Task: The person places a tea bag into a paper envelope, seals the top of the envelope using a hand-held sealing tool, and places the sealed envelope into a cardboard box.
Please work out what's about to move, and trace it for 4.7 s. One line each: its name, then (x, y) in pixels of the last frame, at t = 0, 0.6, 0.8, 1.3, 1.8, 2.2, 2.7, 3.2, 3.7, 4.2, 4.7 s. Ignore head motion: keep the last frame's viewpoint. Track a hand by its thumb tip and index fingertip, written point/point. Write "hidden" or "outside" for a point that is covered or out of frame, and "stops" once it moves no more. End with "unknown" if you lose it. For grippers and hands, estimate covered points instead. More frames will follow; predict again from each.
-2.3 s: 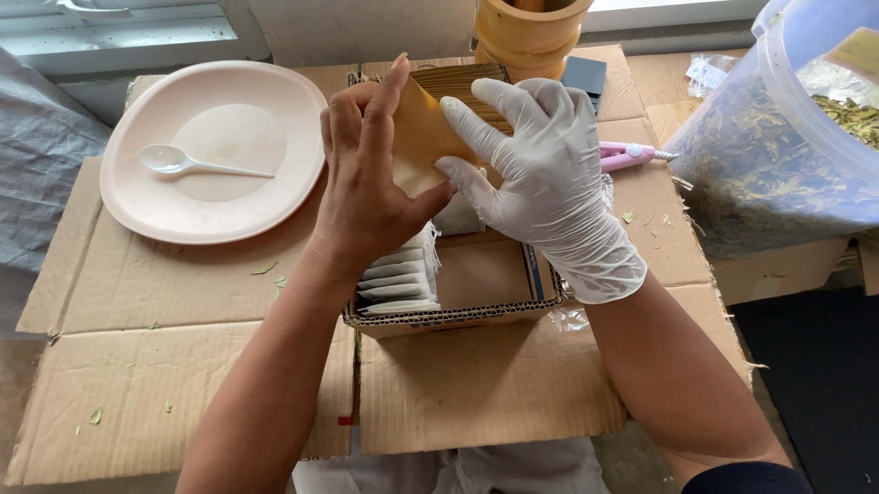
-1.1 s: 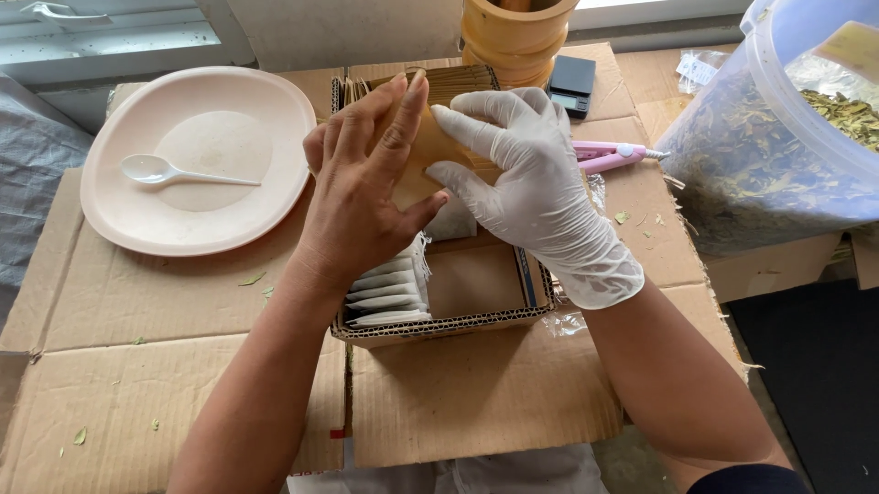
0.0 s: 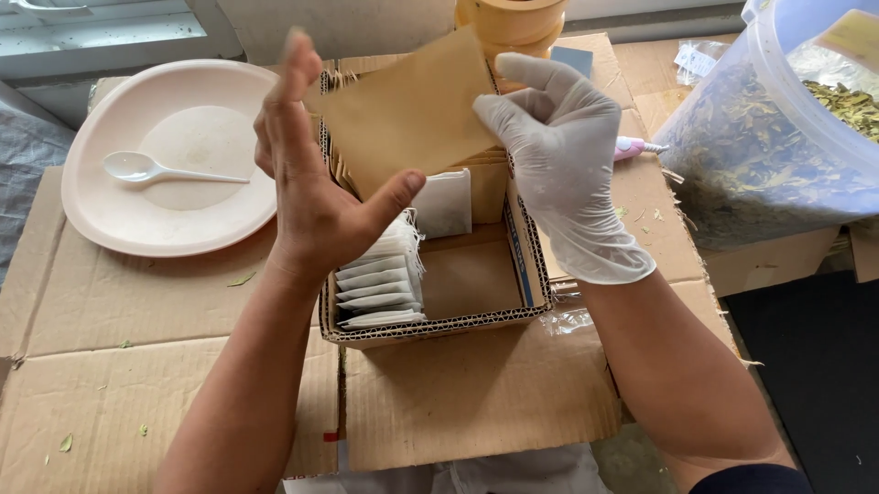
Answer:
brown paper envelope: (408, 115) (398, 113) (401, 119) (395, 138) (397, 142) (408, 151) (411, 153) (412, 156) (409, 153) (411, 148) (399, 140)
left hand: (423, 175)/(301, 53) (430, 165)/(367, 63) (401, 175)/(408, 83) (382, 184)/(445, 128) (385, 193)/(451, 138) (401, 195)/(440, 140) (406, 200)/(433, 140) (405, 199)/(429, 129) (445, 201)/(410, 90) (431, 199)/(400, 85) (428, 210)/(397, 79)
right hand: (482, 100)/(499, 66) (464, 112)/(482, 72) (446, 131)/(462, 79) (434, 149)/(440, 103) (436, 149)/(446, 105) (436, 147)/(448, 113) (447, 136)/(454, 86) (437, 149)/(438, 149) (436, 141)/(441, 142) (439, 140)/(429, 143) (423, 131)/(407, 133)

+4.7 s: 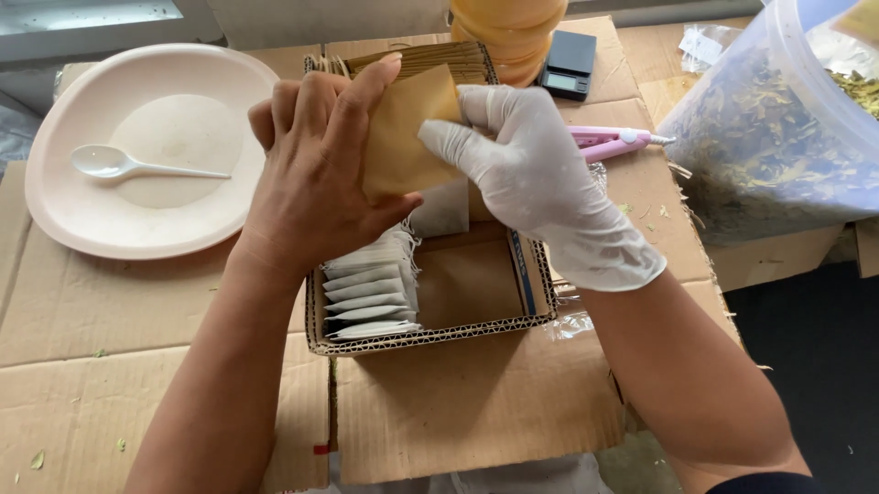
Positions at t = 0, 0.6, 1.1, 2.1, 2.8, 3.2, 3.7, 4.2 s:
brown paper envelope: (391, 134) (376, 116) (364, 116) (371, 119) (369, 122) (362, 125) (368, 118) (376, 131)
left hand: (424, 209)/(389, 67) (434, 199)/(353, 46) (425, 182)/(331, 48) (437, 204)/(320, 41) (427, 169)/(337, 51) (415, 164)/(332, 58) (428, 185)/(319, 51) (425, 190)/(349, 66)
right hand: (419, 126)/(400, 127) (392, 111)/(395, 133) (379, 138)/(376, 148) (378, 121)/(370, 140) (387, 147)/(379, 151) (372, 165)/(367, 155) (377, 151)/(479, 141) (388, 169)/(454, 170)

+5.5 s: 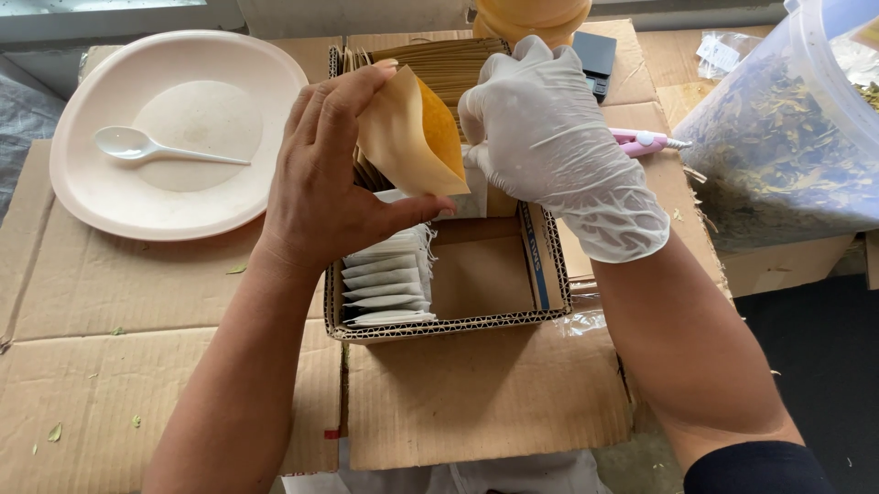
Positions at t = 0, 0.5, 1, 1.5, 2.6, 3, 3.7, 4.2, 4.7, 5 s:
brown paper envelope: (404, 134) (380, 114) (381, 115) (385, 125) (428, 119) (411, 127) (416, 137) (414, 154) stops
white tea bag: (467, 195) (474, 99) (476, 63) (460, 68) (481, 45) (425, 41) (410, 61) (398, 85) (404, 87) (408, 94)
left hand: (458, 205)/(383, 74) (415, 171)/(347, 52) (420, 173)/(344, 53) (435, 179)/(360, 57) (489, 178)/(395, 46) (479, 177)/(365, 63) (487, 182)/(368, 87) (473, 201)/(366, 114) (466, 202)/(367, 126) (474, 197)/(368, 126)
right hand: (467, 156)/(483, 146) (490, 71)/(499, 64) (511, 25)/(550, 34) (500, 28)/(520, 43) (474, 58)/(495, 95) (427, 62)/(447, 97) (423, 87)/(429, 77) (418, 115)/(426, 82) (419, 119)/(410, 18) (427, 106)/(413, 14)

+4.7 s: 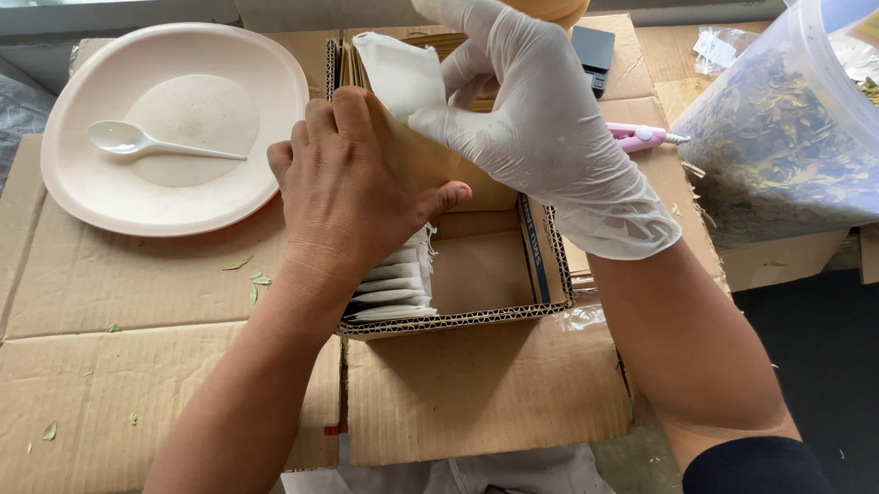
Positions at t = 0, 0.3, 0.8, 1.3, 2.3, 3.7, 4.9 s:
brown paper envelope: (412, 154) (415, 153) (412, 151) (412, 153) (420, 151) (429, 125) (433, 122)
white tea bag: (402, 78) (406, 86) (409, 105) (404, 90) (427, 94) hidden hidden
left hand: (464, 197)/(364, 120) (472, 192)/(365, 120) (471, 199)/(366, 111) (471, 199)/(369, 120) (467, 201)/(386, 124) (381, 114)/(399, 108) (383, 114)/(406, 108)
right hand: (417, 111)/(408, 8) (425, 99)/(411, 4) (421, 111)/(414, 6) (423, 129)/(407, 22) (441, 98)/outside (441, 149)/(406, 30) (431, 141)/(417, 31)

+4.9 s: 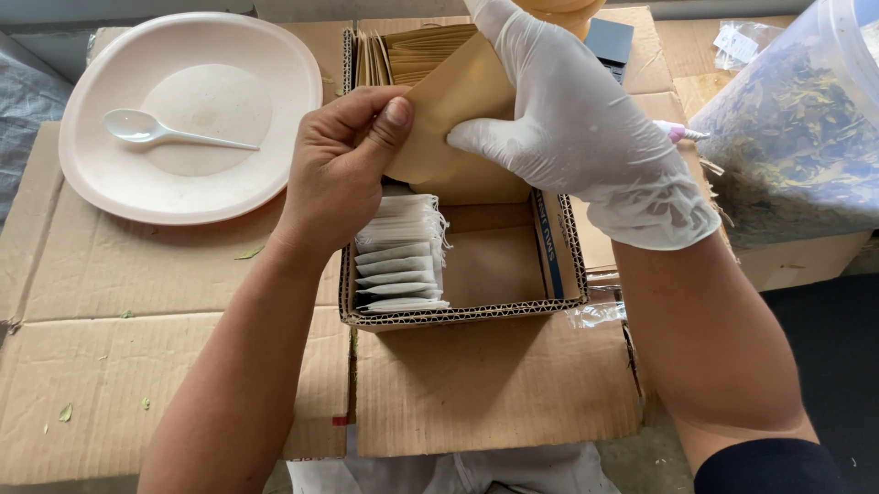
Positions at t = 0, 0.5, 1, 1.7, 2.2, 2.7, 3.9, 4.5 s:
brown paper envelope: (453, 113) (444, 107) (450, 100) (448, 151) (452, 141) (459, 150) (465, 162) (495, 169)
left hand: (403, 105)/(426, 99) (397, 103)/(416, 91) (398, 104)/(413, 102) (421, 123)/(415, 125) (414, 120)/(407, 124) (441, 147)/(426, 90) (444, 144)/(434, 110) (530, 195)/(524, 75)
right hand: (452, 131)/(440, 20) (453, 122)/(457, 57) (476, 79)/(476, 69) (473, 130)/(421, 3) (488, 82)/(496, 47) (502, 112)/(456, 2) (500, 139)/(473, 33) (530, 170)/(528, 78)

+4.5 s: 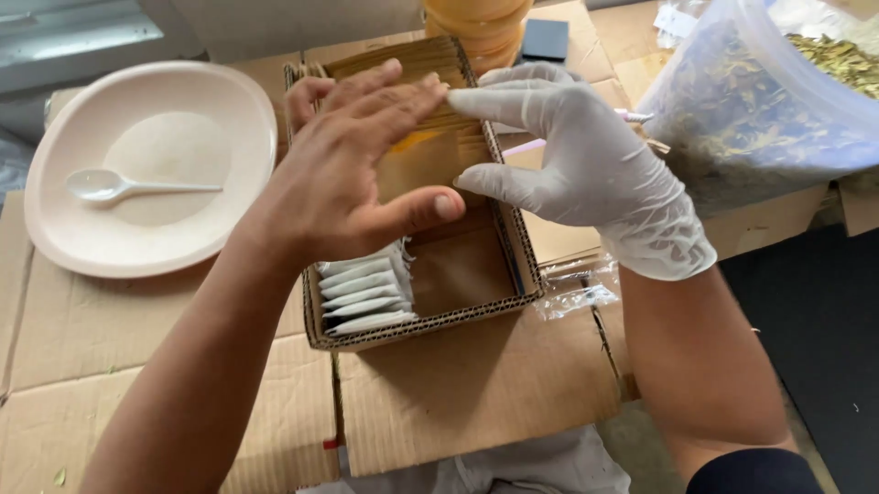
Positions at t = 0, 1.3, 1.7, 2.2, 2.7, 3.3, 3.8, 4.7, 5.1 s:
brown paper envelope: (429, 165) (429, 165) (429, 165) (429, 165) (429, 165) (429, 165) (416, 192) (409, 177) (410, 179)
pink hand-held heat sealer: (538, 141) (577, 122) (581, 106) (596, 107) (580, 116) (482, 84) (432, 119) (429, 134) (424, 141)
left hand: (459, 204)/(446, 90) (568, 160)/(537, 136) (569, 162)/(548, 108) (565, 140)/(557, 93) (564, 140)/(554, 106) (357, 195)/(325, 151) (371, 171)/(372, 170) (367, 175)/(361, 175) (377, 180)/(369, 182)
right hand: (464, 178)/(450, 92) (570, 156)/(571, 122) (593, 129)/(591, 105) (575, 151)/(593, 91) (579, 155)/(572, 110) (498, 125)/(484, 49) (444, 163)/(427, 84) (437, 167)/(425, 98) (425, 156)/(424, 109)

